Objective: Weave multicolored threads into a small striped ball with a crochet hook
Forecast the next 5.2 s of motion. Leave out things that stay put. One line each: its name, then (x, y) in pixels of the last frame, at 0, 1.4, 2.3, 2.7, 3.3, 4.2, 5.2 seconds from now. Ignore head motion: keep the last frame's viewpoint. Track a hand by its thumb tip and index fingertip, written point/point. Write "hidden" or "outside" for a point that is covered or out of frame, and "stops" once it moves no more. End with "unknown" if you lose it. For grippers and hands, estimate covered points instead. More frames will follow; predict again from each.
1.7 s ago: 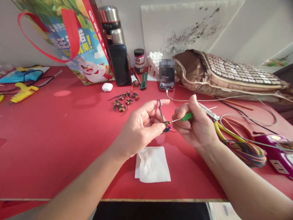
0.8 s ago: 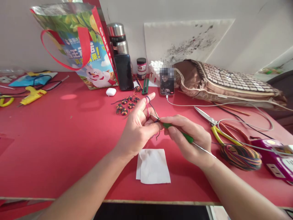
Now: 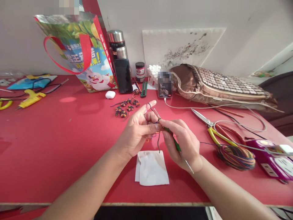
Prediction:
green-handled crochet hook: (174, 141) (181, 130) (185, 129) (185, 126) (184, 125) (184, 125) (185, 127)
small multicolored crochet piece: (159, 124) (166, 137) (164, 137) (160, 130) (158, 126) (159, 128) (164, 135)
left hand: (169, 127)/(155, 99) (173, 141)/(177, 105) (169, 142)/(178, 118) (166, 135)/(171, 107) (164, 126)/(164, 106) (162, 127)/(171, 107) (168, 133)/(179, 123)
right hand: (164, 133)/(157, 122) (177, 113)/(171, 132) (183, 113)/(175, 133) (184, 109)/(173, 127) (185, 108)/(175, 126) (184, 105)/(175, 127) (179, 110)/(174, 129)

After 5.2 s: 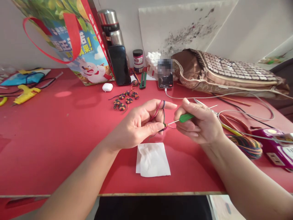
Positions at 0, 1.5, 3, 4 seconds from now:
green-handled crochet hook: (187, 117) (181, 123) (183, 119) (186, 118)
small multicolored crochet piece: (163, 126) (164, 116) (168, 128) (165, 127)
left hand: (168, 124)/(181, 113) (175, 116)/(157, 82) (175, 129)/(181, 99) (170, 128)/(183, 98)
right hand: (180, 98)/(175, 120) (170, 118)/(164, 114) (178, 98)/(178, 121) (189, 89)/(177, 120)

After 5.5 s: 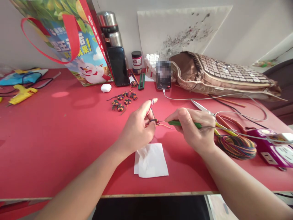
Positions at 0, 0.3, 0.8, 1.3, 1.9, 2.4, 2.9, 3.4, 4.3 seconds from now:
green-handled crochet hook: (185, 124) (182, 124) (174, 134) (177, 132) (189, 117) (185, 115) (181, 113) (176, 115) (174, 126)
small multicolored crochet piece: (155, 122) (153, 120) (156, 118) (155, 112) (155, 119) (159, 120) (165, 114) (158, 112) (160, 114)
left hand: (155, 124)/(160, 103) (157, 118)/(152, 101) (157, 114)/(150, 100) (160, 113)/(153, 85) (158, 120)/(165, 103) (162, 119)/(165, 93) (167, 115)/(164, 87) (164, 112)/(157, 88) (170, 114)/(145, 86)
right hand: (179, 107)/(166, 127) (175, 109)/(163, 124) (155, 125)/(152, 117) (162, 125)/(156, 120) (178, 102)/(172, 119) (178, 98)/(173, 116) (190, 94)/(170, 109) (170, 105)/(163, 109) (165, 124)/(160, 113)

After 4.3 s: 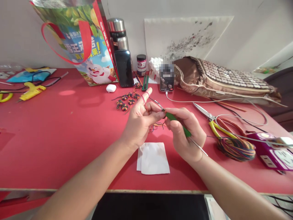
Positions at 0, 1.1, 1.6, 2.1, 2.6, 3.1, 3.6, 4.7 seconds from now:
green-handled crochet hook: (178, 124) (181, 122) (177, 121) (178, 121) (180, 120) (181, 120) (181, 120) (192, 117)
small multicolored crochet piece: (163, 114) (164, 114) (161, 115) (161, 114) (157, 112) (156, 111) (155, 112) (158, 116)
left hand: (173, 113)/(150, 87) (173, 115)/(149, 84) (165, 113)/(147, 90) (164, 112)/(146, 89) (161, 111)/(141, 88) (160, 110)/(139, 87) (157, 109)/(139, 85) (160, 114)/(151, 87)
right hand: (169, 122)/(164, 112) (173, 118)/(168, 111) (169, 118)/(165, 112) (174, 116)/(167, 112) (174, 115)/(167, 112) (175, 117)/(166, 111) (172, 117)/(166, 112) (185, 113)/(176, 113)

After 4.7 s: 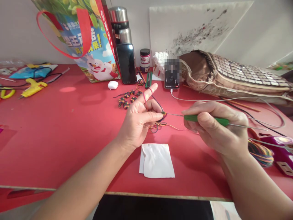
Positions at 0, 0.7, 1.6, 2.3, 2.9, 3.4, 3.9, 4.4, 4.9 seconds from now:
green-handled crochet hook: (206, 120) (206, 115) (193, 112) (188, 114) (185, 113) (187, 113) (190, 113) stops
small multicolored crochet piece: (163, 116) (169, 113) (164, 108) (167, 110) (165, 109) (166, 110) (168, 109) stops
left hand: (167, 115)/(156, 84) (178, 115)/(164, 82) (169, 104)/(158, 82) (171, 106)/(158, 84) (171, 109)/(157, 88) (171, 110)/(160, 88) (171, 109)/(159, 89) (173, 111)/(162, 90) (174, 110)/(161, 88)
right hand: (197, 115)/(185, 114) (203, 105)/(189, 111) (188, 102)/(178, 105) (183, 105)/(175, 106) (183, 102)/(171, 108) (187, 103)/(173, 108) (190, 97)/(174, 108) (195, 97)/(175, 109) (195, 100)/(174, 107)

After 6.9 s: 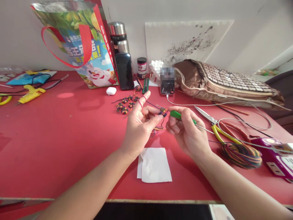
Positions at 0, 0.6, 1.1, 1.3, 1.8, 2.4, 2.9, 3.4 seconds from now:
green-handled crochet hook: (183, 117) (182, 116) (181, 116) (181, 117) (182, 117) (178, 120) (174, 124) (178, 116)
left hand: (164, 113)/(150, 92) (165, 115)/(152, 91) (166, 113)/(153, 91) (165, 112)/(154, 92) (165, 114)/(152, 92) (163, 114)/(151, 91) (166, 112)/(154, 93) (165, 117)/(159, 93)
right hand: (183, 106)/(170, 110) (183, 103)/(171, 108) (183, 102)/(170, 110) (181, 103)/(169, 111) (179, 104)/(169, 110) (174, 114)/(165, 114) (170, 121)/(164, 110) (182, 104)/(171, 110)

